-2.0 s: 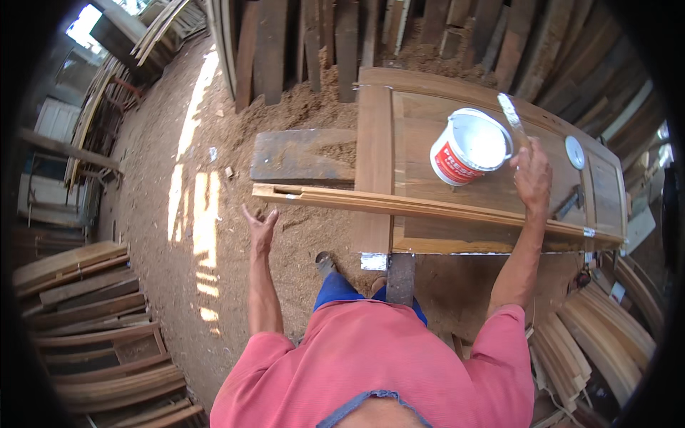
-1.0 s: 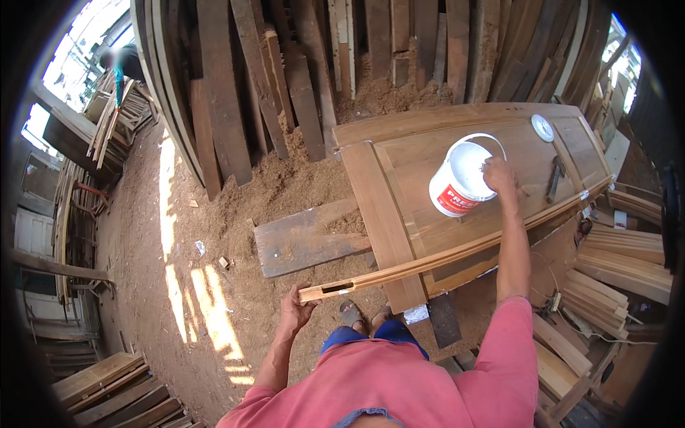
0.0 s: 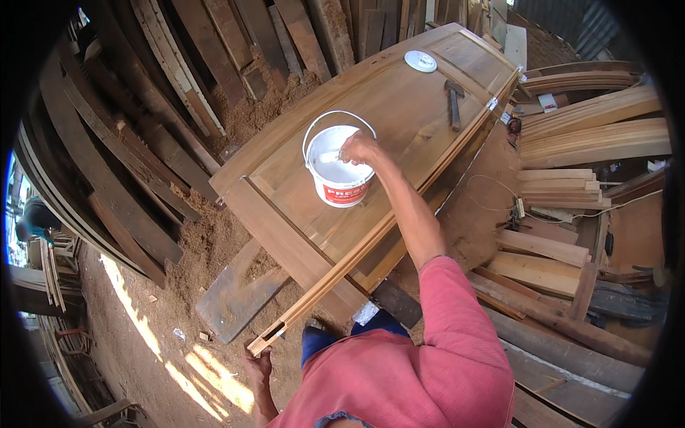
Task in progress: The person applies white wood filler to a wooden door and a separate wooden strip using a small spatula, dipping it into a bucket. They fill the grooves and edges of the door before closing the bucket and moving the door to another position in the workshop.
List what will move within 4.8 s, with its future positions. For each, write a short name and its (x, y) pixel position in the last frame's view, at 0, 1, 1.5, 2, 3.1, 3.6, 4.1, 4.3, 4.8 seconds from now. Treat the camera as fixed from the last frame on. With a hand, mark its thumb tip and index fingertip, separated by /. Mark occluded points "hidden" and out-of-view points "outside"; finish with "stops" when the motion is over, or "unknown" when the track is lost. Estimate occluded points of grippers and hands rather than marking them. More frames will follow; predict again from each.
small spatula with wooden handle: (334, 156) (318, 272) (287, 324) (291, 334) (301, 328) (300, 335) (296, 335) (298, 334) (284, 322)
long grooved wooden strip: (385, 226) (366, 250) (364, 249) (371, 253) (363, 248) (360, 252) (362, 251) (360, 252) (364, 246)
left hand: (270, 345)/(256, 340) (278, 339)/(268, 324) (279, 340)/(270, 328) (282, 346)/(276, 330) (281, 339)/(270, 322) stops
right hand: (346, 159)/(346, 158) (342, 280)/(331, 269) (300, 322)/(296, 317) (307, 342)/(307, 337) (316, 338)/(318, 329) (312, 343)/(309, 341) (307, 343)/(305, 335) (310, 338)/(314, 331) (291, 320)/(295, 315)

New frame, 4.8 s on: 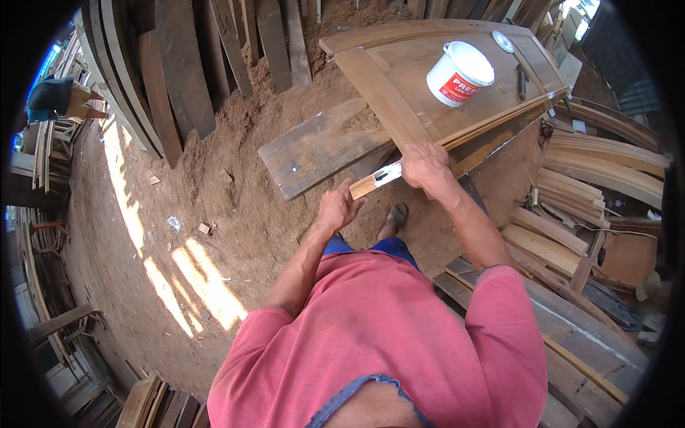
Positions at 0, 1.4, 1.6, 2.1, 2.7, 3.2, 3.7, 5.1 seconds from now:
small spatula with wooden handle: (396, 170) (416, 177) (413, 186) (413, 182) (404, 188) (494, 76) hidden (412, 172)
left hand: (364, 200)/(353, 180) (363, 205)/(360, 184) (363, 202)/(356, 181) (363, 200)/(355, 182) (363, 203)/(354, 184) (360, 203)/(355, 183) (357, 208)/(345, 194) (363, 203)/(354, 184)
right hand: (410, 166)/(411, 165) (427, 189)/(428, 184) (421, 199)/(424, 189) (419, 198)/(424, 186) (418, 193)/(419, 195) (498, 79)/(497, 77) (466, 65)/(465, 65) (422, 178)/(416, 167)

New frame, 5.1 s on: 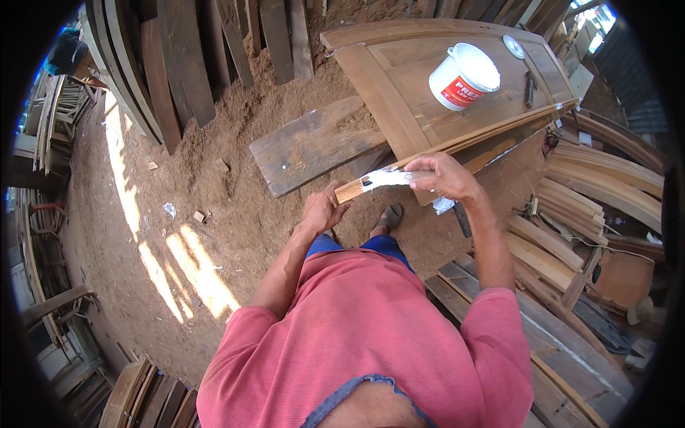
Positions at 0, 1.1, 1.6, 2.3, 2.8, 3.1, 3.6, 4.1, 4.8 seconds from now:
small spatula with wooden handle: (402, 178) (387, 177) (405, 173) (400, 188) (393, 194) (394, 190) (383, 194) (382, 195) (395, 175)
right hand: (411, 185)/(407, 172) (398, 173)/(402, 175) (415, 179)/(419, 178) (405, 202)/(410, 191) (401, 207)/(403, 197) (402, 201)/(394, 205) (389, 208)/(383, 210) (391, 208)/(395, 196) (414, 180)/(409, 175)

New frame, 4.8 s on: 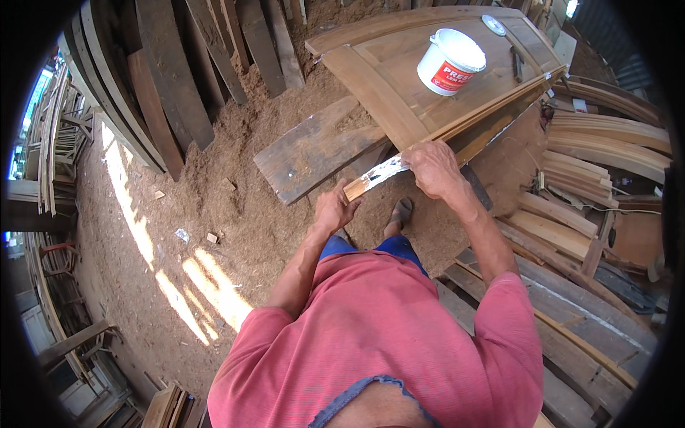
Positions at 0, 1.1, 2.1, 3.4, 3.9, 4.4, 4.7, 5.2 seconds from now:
small spatula with wooden handle: (398, 166) (393, 163) (413, 176) (394, 184) (394, 189) (394, 174) (416, 179) (409, 181)
right hand: (418, 167)/(412, 163) (407, 164)/(405, 154) (420, 186)/(420, 178) (407, 197)/(405, 190) (410, 202)/(405, 193) (408, 189)/(407, 181) (429, 192)/(430, 186) (422, 186)/(423, 185)

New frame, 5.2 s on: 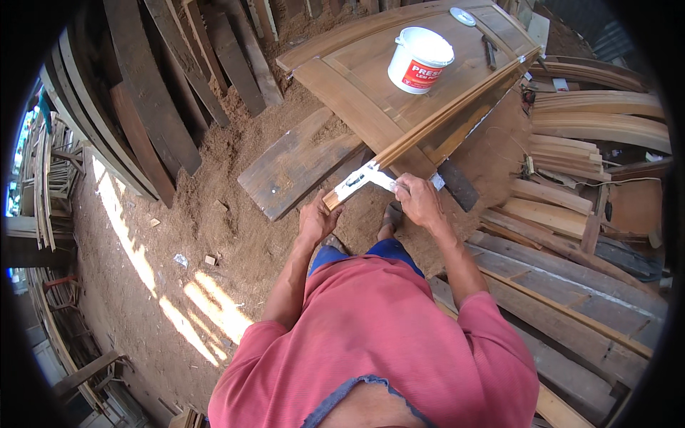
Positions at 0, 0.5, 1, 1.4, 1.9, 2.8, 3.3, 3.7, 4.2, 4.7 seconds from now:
small spatula with wooden handle: (386, 183) (424, 168) (370, 190) (357, 178) (357, 177) (441, 186) (501, 182) (523, 170) (521, 144) (533, 89)
long grooved wooden strip: (432, 122) (438, 131) (440, 128) (432, 119) (434, 118) (429, 108) stops
left hand: (342, 208)/(330, 190) (337, 219)/(338, 197) (342, 218)/(339, 197) (340, 208)/(331, 188) (342, 207)/(332, 187) (331, 242)/(325, 231) (442, 197)/(433, 189) (437, 171)/(427, 159) (448, 179)/(431, 164) (480, 123)/(472, 118)
right hand: (399, 186)/(401, 185) (438, 179)/(434, 169) (384, 191)/(383, 188) (379, 180)/(374, 174) (375, 174)/(374, 171) (449, 194)/(446, 196) (508, 190)/(504, 192) (528, 177)/(524, 180) (527, 152)/(525, 154) (538, 99)/(533, 96)

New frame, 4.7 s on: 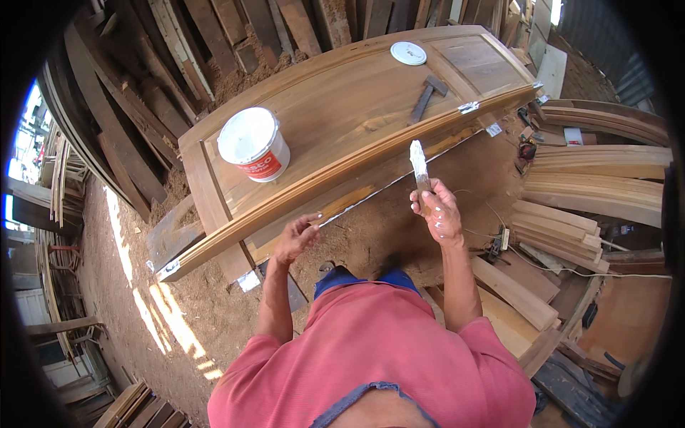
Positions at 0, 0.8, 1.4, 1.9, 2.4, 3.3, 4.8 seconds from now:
small spatula with wooden handle: (421, 173) (437, 91) (424, 65) (419, 54) (334, 46) (260, 118) (245, 100)
round white bucket lid: (408, 52) (408, 52) (408, 52) (404, 45) (300, 54) (220, 133) (238, 128)
left hand: (317, 227)/(320, 215) (353, 158)/(343, 140) (338, 155)/(319, 147) (342, 148)/(319, 147) (338, 147)/(315, 140) (238, 162)/(221, 161) (228, 152)/(226, 148)
right hand: (424, 192)/(420, 186) (438, 108)/(433, 112) (435, 80)/(437, 84) (418, 62)/(419, 59) (333, 65)/(333, 61) (265, 115)/(268, 112) (252, 111)/(262, 104)

